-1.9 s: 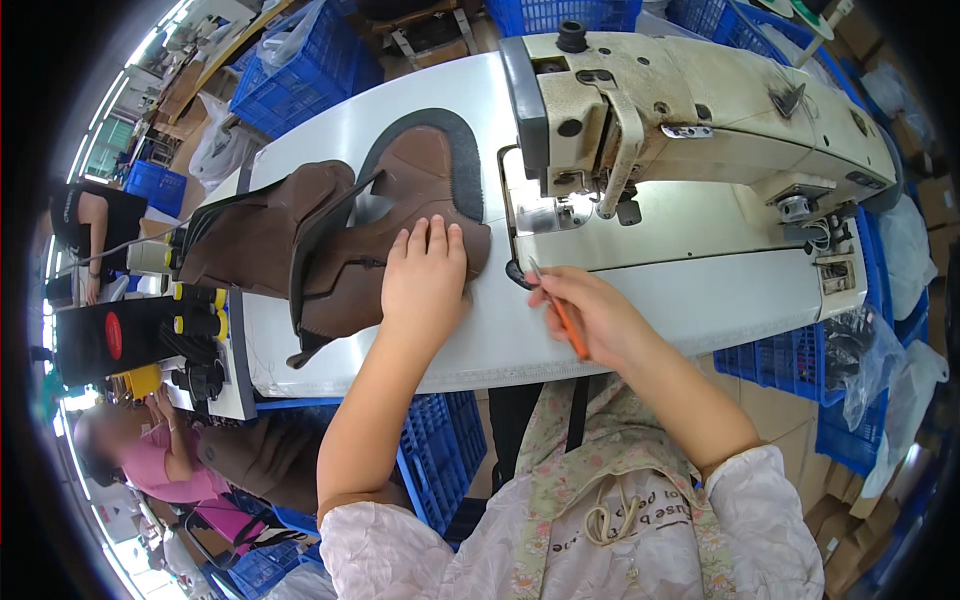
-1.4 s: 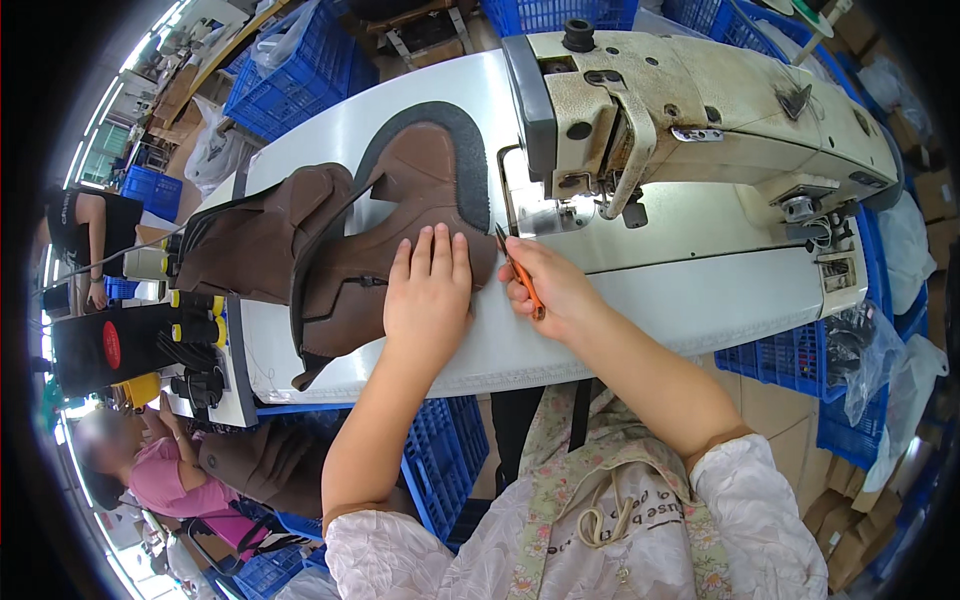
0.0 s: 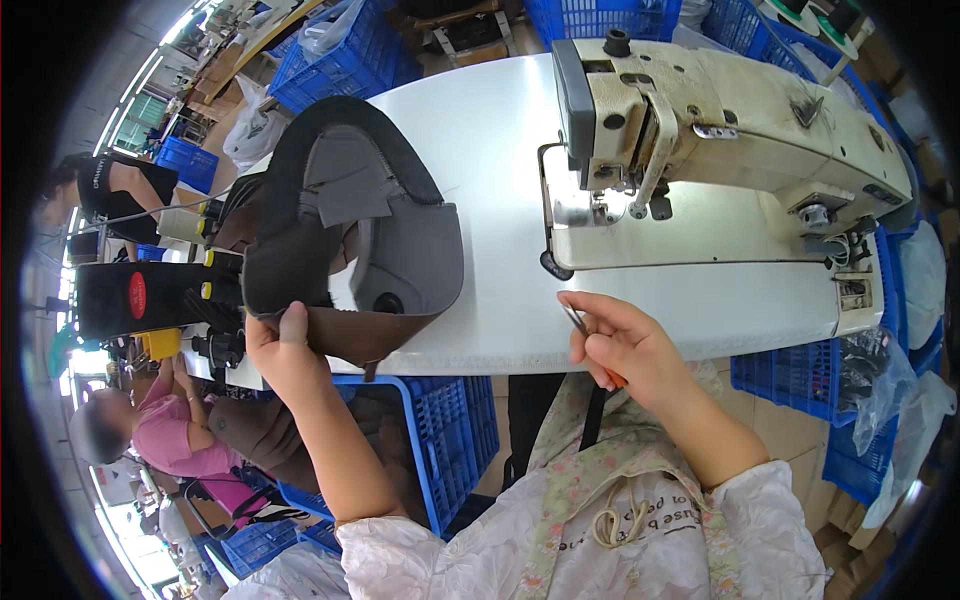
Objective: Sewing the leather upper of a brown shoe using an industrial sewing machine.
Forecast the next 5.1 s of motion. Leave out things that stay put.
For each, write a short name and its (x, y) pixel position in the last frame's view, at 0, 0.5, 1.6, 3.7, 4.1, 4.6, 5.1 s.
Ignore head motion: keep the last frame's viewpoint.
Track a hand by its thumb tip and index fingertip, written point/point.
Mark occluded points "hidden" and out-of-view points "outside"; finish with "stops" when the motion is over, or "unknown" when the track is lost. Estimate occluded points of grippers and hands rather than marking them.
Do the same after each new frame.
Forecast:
brown leather shoe upper with black edging: (357, 240) (347, 301) (344, 368) (359, 478) (384, 492) (378, 488) (390, 489)
orange thread snips: (593, 345) (523, 324) (506, 365) (544, 343) (546, 347) (548, 346) (552, 340)
left hand: (301, 304)/(281, 274) (259, 409)/(248, 355) (277, 449)/(266, 399) (396, 503)/(371, 496) (382, 543)/(392, 538) (394, 546)/(388, 537) (385, 522)/(383, 519)
right hand: (587, 335)/(560, 291) (523, 336)/(500, 297) (508, 374)/(487, 326) (535, 314)/(525, 291) (533, 314)/(523, 291) (538, 317)/(527, 295) (546, 316)/(534, 292)

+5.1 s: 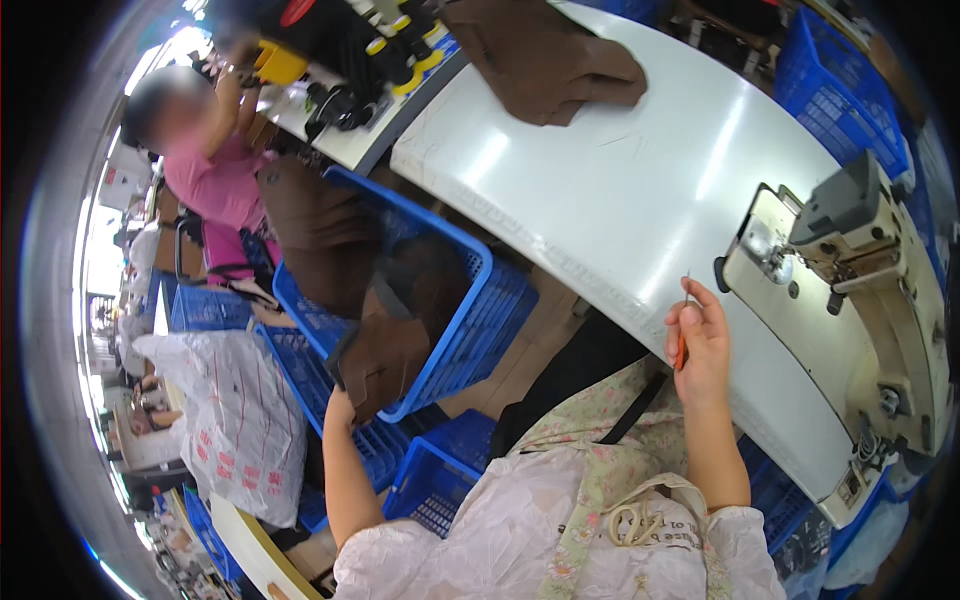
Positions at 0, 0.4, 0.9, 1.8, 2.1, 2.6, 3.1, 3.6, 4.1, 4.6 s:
brown leather shoe upper with black edging: (381, 352) (400, 338) hidden hidden hidden hidden hidden hidden hidden hidden
orange thread snips: (682, 330) (698, 336) (707, 340) (809, 461) (845, 482) stops
brown leather shoe upper with round dial: (540, 63) (540, 63) (535, 62) (641, 230) (688, 262) (708, 262) (717, 206) (699, 206) (703, 213) (707, 221)
clear plastic bag of black strips: (798, 556) (798, 556) (798, 556) (798, 556) (798, 556) (798, 556) (791, 542) (800, 556) (807, 567) (796, 529)
left hand: (352, 379)/(350, 375) (404, 141)/(388, 100) outside (535, 168)/(553, 158) (631, 194)/(637, 205) (629, 188)/(627, 188) (592, 148)/(587, 139) (588, 132)/(577, 118) (588, 115)/(579, 100) (621, 136)/(615, 123)
right hand: (685, 307)/(681, 281) (680, 345)/(691, 314) (676, 350)/(690, 315) (786, 457)/(799, 436) (829, 486)/(838, 471) (821, 505)/(836, 494) (764, 591)/outside outside (795, 565)/(794, 559) (807, 538)/(807, 540)

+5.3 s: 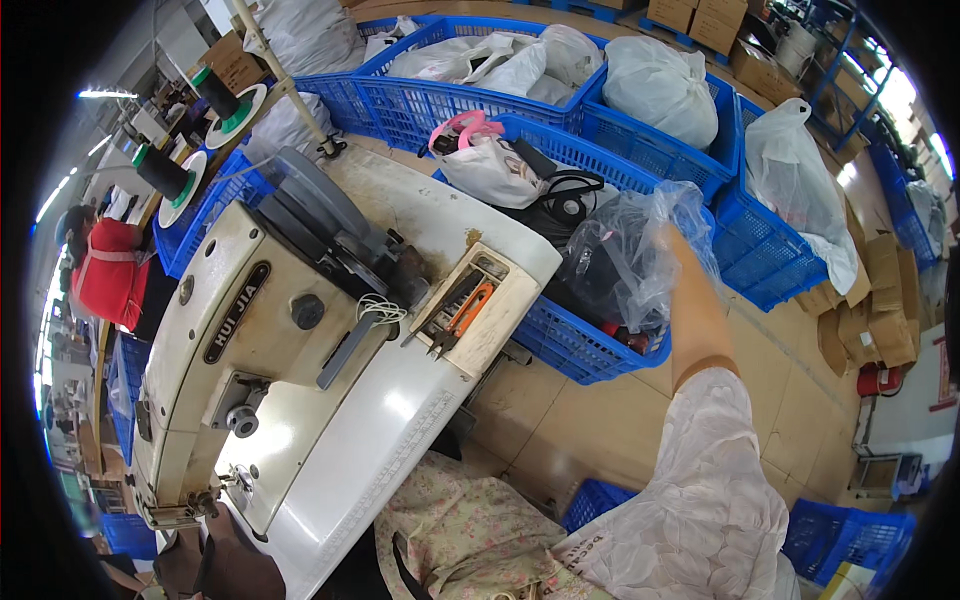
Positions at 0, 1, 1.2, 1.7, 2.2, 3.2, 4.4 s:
brown leather shoe upper with round dial: (225, 562) (228, 585) (226, 570) (228, 553) (227, 547) (223, 542) (233, 572)
clear plastic bag of black strips: (633, 255) (604, 271) (619, 265) (628, 262) stops
bunch of black curved strips: hidden (612, 242) (627, 248) (661, 201) (674, 194) (675, 183) (698, 144)
right hand: (628, 240)/(634, 230) (601, 243)/(610, 238) (627, 229)/(630, 227) (694, 202)/(692, 191) (713, 201)/(713, 185) (709, 188)/(710, 178) (765, 179)/(760, 165)

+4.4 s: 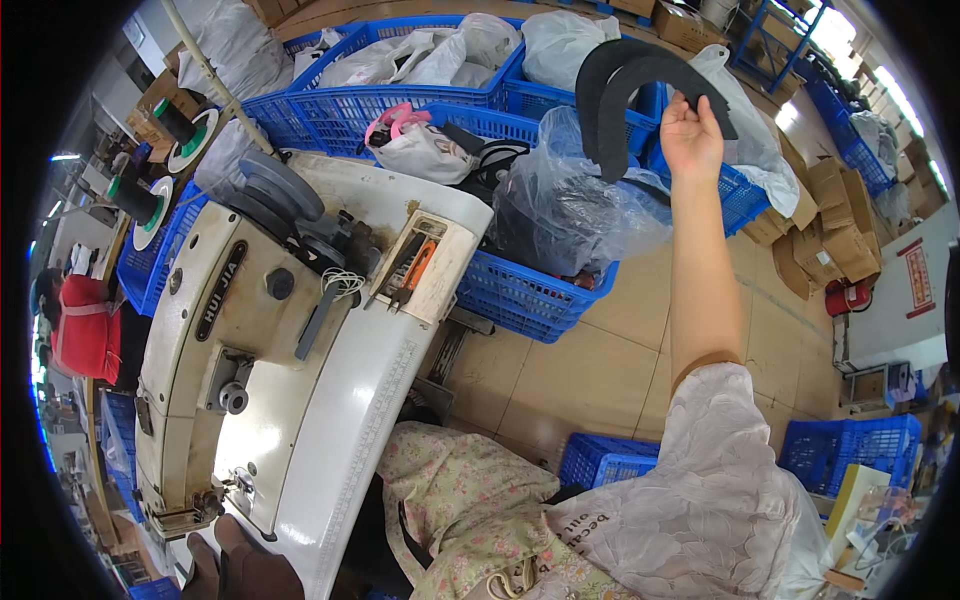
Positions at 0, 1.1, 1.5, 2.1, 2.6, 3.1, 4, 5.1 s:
brown leather shoe upper with round dial: (252, 567) (253, 574) (251, 570) (253, 569) (256, 566) (254, 569) (245, 571) (291, 566)
bunch of black curved strips: (630, 75) (438, 182) (445, 171) (438, 216) (415, 226) (403, 216) stops
single black curved strip: hidden hidden hidden hidden hidden (366, 171) (534, 249) (378, 531)
left hand: outside outside outside (227, 599)/(228, 599) outside outside outside/(222, 599) outside
right hand: (707, 101)/(699, 87) (375, 176)/(369, 169) (392, 187)/(382, 178) (415, 174)/(398, 166) (377, 195)/(355, 185) (379, 178)/(355, 169) (485, 239)/(462, 200) (333, 532)/(312, 510)

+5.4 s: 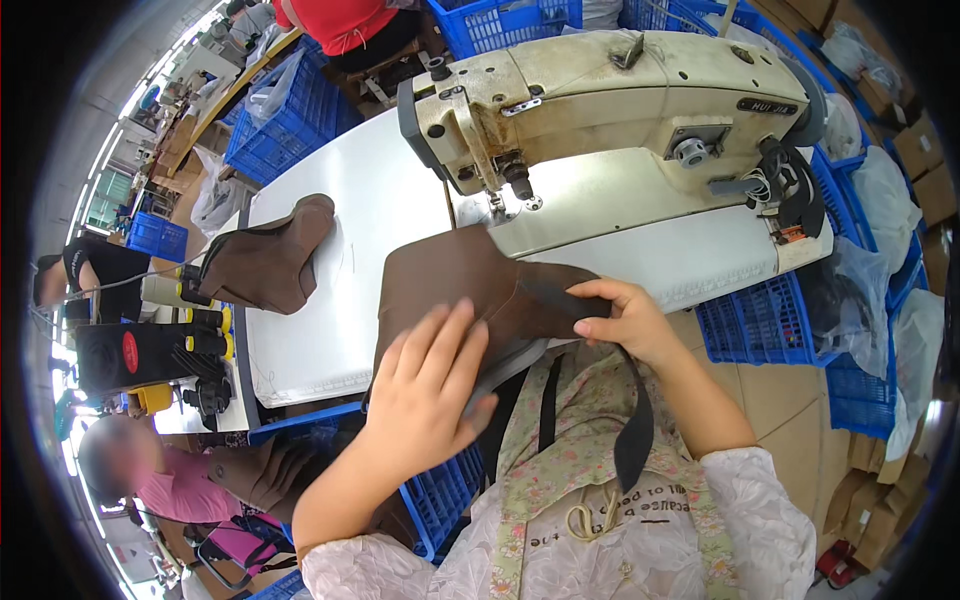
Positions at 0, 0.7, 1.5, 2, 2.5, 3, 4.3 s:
brown leather shoe upper with round dial: (458, 292) (448, 294) (461, 290) (462, 293) (463, 293) (467, 280) (460, 265)
single black curved strip: (636, 372) (610, 374) (589, 343) (604, 334) (604, 334) (600, 318) (601, 292)
left hand: (478, 404)/(480, 347) (489, 298)/(491, 254) (492, 305)/(503, 251) (494, 305)/(511, 254) (494, 304)/(512, 252) (482, 287)/(506, 236) (482, 268)/(497, 225)
right hand: (575, 329)/(564, 298) (551, 316)/(549, 299) (544, 269)/(542, 243) (553, 265)/(543, 248) (551, 265)/(542, 251) (545, 244)/(536, 233) (545, 223)/(537, 218)

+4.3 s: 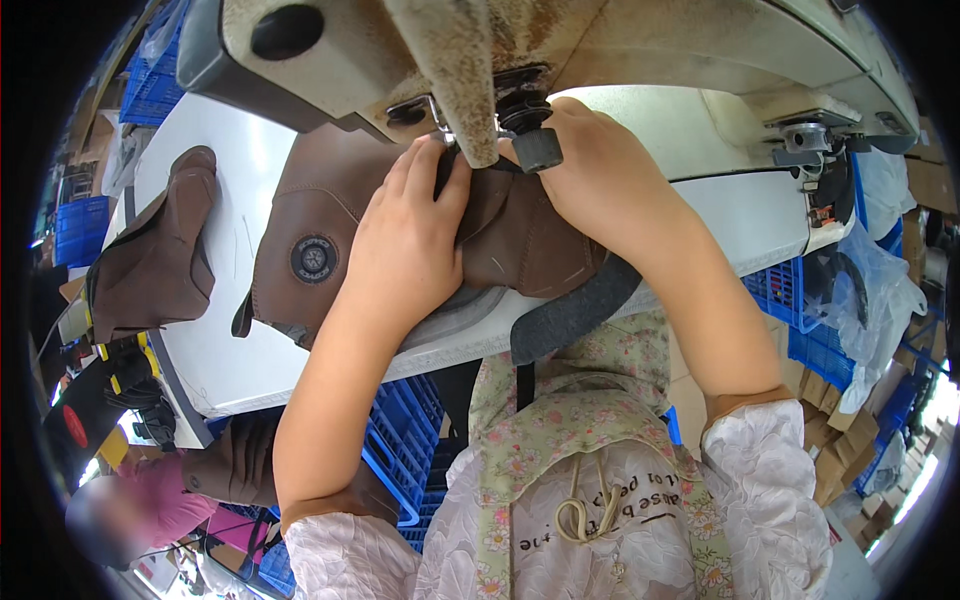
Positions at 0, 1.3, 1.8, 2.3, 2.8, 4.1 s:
brown leather shoe upper with round dial: (405, 232) (400, 231) (405, 233) (404, 233) (399, 229) (383, 218)
single black curved strip: (618, 277) (591, 295) (597, 288) (595, 289) (600, 284) (595, 257)
left hand: (438, 229)/(459, 162) (442, 218)/(461, 159) (438, 224)/(461, 152) (429, 228)/(461, 160) (424, 243)/(462, 175) (510, 282)/(499, 187)
right hand: (539, 164)/(524, 153) (480, 198)/(510, 186) (479, 204)/(502, 177) (480, 204)/(502, 177) (504, 205)/(507, 176) (552, 181)/(529, 165)

